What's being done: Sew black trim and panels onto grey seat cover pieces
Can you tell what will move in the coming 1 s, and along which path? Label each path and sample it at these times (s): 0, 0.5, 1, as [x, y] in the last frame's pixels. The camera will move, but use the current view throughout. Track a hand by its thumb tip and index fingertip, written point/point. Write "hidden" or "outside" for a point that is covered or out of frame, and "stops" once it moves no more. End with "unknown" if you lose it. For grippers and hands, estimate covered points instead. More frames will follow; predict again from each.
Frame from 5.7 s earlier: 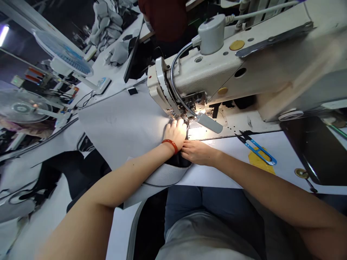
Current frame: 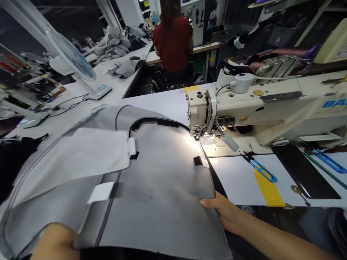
grey seat cover with black trim: [130, 181] [117, 161] [151, 156]
right hand: [198, 205]/[195, 197] [183, 198]/[183, 193] [186, 191]/[179, 179]

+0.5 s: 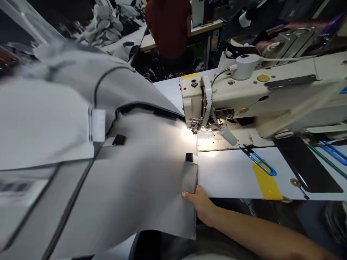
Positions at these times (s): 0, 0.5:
grey seat cover with black trim: [108, 159] [143, 153]
right hand: [179, 194]/[179, 187] [181, 188]/[174, 175]

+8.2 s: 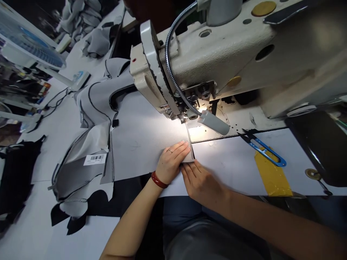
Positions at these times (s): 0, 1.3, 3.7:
grey seat cover with black trim: [119, 134] [110, 113] [76, 176]
left hand: [181, 155]/[191, 149] [175, 126]/[181, 126] outside
right hand: [186, 173]/[181, 166] [185, 137]/[183, 132] [135, 167]/[126, 155]

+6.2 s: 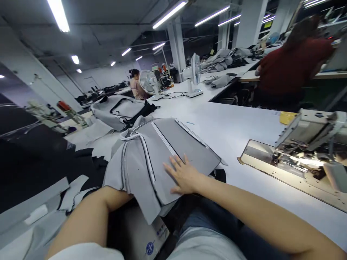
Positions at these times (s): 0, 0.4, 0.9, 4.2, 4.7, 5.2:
grey seat cover with black trim: [157, 159] [131, 147] [176, 151] [250, 145] [304, 188] [304, 188]
long black fabric panel: hidden hidden hidden hidden outside [226, 181]
right hand: [169, 194]/[162, 167] [149, 165]/[143, 166] [219, 154]/[219, 152] unknown

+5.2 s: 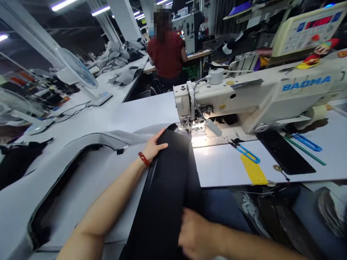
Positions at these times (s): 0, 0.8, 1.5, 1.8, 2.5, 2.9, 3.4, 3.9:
grey seat cover with black trim: [89, 177] [118, 160] [119, 158] [111, 167] [113, 161] [120, 163] [113, 163] [110, 161]
long black fabric panel: [163, 195] [169, 184] [171, 182] [163, 184] [171, 186] [180, 186] [172, 183] [172, 183]
left hand: [170, 142]/[164, 127] [178, 147]/[186, 142] [176, 145]/[185, 140] [167, 147]/[175, 140] [174, 143]/[183, 139] [181, 142]/[187, 137] [177, 145]/[185, 142] [180, 144]/[180, 137]
right hand: [178, 244]/[176, 245] [187, 170]/[185, 159] [189, 156]/[183, 155] [179, 158]/[175, 151] [186, 152]/[181, 151] [191, 152]/[184, 150] [185, 157]/[178, 155] [185, 157]/[182, 157]

